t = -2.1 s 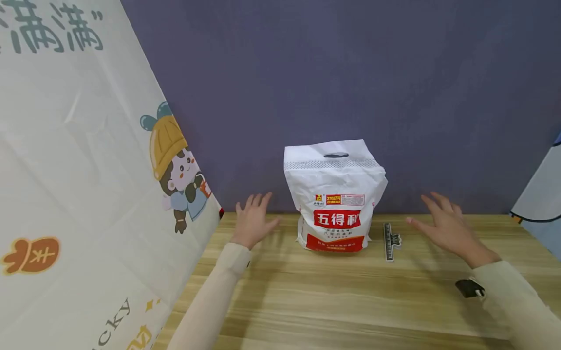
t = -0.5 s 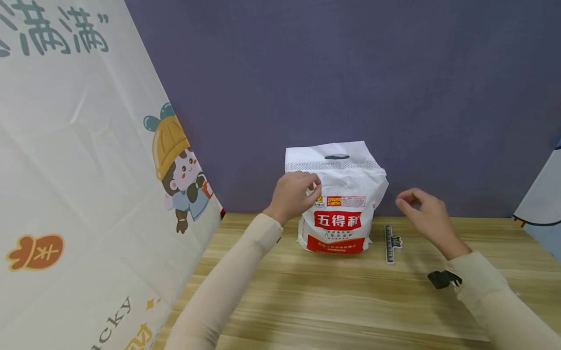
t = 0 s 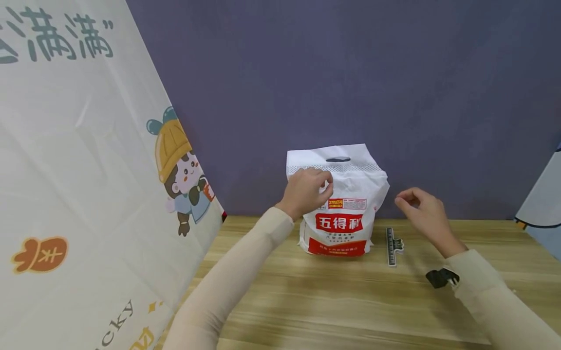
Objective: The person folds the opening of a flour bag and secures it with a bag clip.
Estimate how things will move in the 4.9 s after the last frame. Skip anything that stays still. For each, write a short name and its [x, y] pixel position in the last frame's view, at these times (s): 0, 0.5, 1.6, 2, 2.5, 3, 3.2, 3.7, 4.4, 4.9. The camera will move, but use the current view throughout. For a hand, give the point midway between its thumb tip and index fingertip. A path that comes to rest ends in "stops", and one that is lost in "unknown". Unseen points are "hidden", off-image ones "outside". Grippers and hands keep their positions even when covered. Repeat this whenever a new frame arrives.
left hand: [333, 185] [341, 176] [354, 150] [356, 148] [361, 149] stops
right hand: [402, 199] [400, 196] [394, 189] stops

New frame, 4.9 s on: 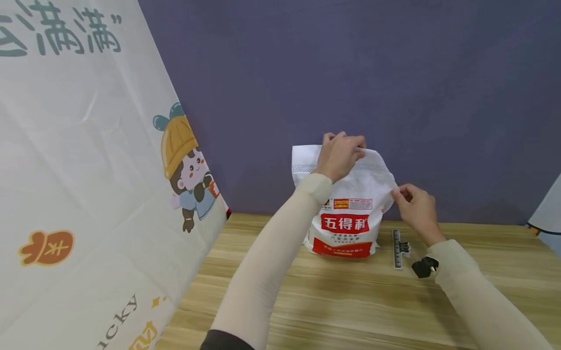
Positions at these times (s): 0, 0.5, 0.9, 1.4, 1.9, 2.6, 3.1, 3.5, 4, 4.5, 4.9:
white and red flour bag: [345, 202] [346, 200] [351, 192] [349, 197] [341, 197] [346, 199] stops
left hand: [369, 153] [371, 150] [373, 142] [370, 146] [364, 146] [370, 155] [371, 152] [365, 154] [363, 150] [365, 153] [368, 151]

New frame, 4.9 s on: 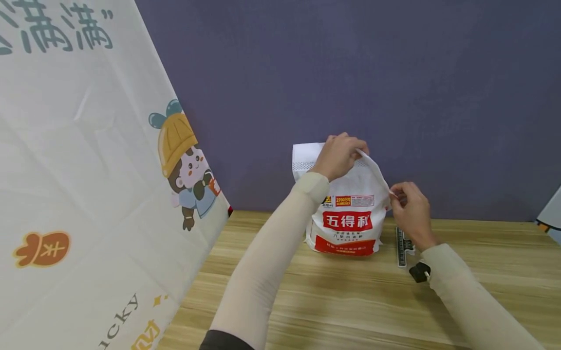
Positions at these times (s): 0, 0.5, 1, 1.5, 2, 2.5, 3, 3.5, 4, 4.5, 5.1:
left hand: [368, 154] [360, 160] [356, 166] [373, 178] [381, 178] [376, 176] [370, 173] [366, 168] [363, 165] stops
right hand: [397, 194] [394, 205] [394, 200] [390, 194] [388, 192] [384, 188] [377, 183] [377, 183] [379, 186] [385, 192] [387, 195]

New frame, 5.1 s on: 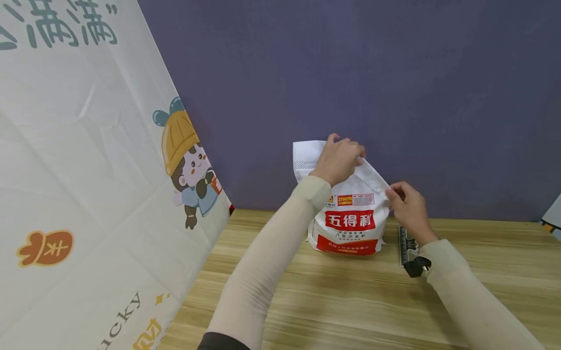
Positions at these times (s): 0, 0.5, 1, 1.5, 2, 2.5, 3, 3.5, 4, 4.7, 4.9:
right hand: [392, 190] [397, 193] [399, 195] [400, 196] [401, 196] [401, 198] [402, 199] [405, 203] [410, 211] [417, 229] [418, 233]

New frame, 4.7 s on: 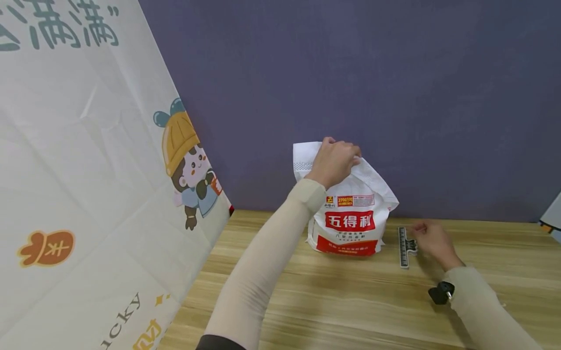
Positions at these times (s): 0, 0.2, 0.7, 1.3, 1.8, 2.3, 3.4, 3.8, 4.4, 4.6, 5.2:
metal bag clip: [405, 247] [405, 247] [405, 247] [405, 247] [406, 248] [408, 249] [413, 225] [409, 214] [406, 201] [405, 198] [403, 185]
right hand: [416, 231] [418, 235] [419, 243] [420, 251] [421, 251] [419, 246] [424, 223] [424, 211] [423, 197] [421, 194] [419, 181]

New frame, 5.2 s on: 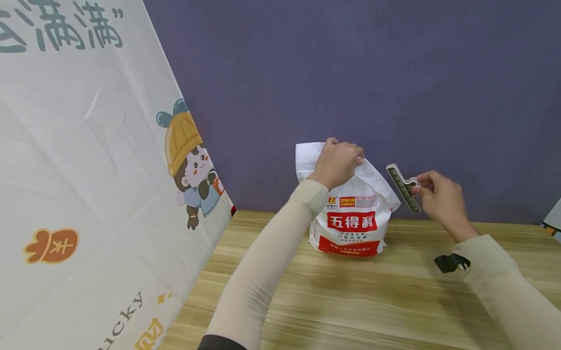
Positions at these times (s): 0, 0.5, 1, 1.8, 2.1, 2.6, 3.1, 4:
metal bag clip: [404, 188] [401, 185] [397, 184] [392, 180] [391, 180] [389, 181] [387, 182] [383, 183]
right hand: [421, 184] [418, 180] [414, 178] [406, 174] [405, 174] [404, 174] [401, 175] [397, 177]

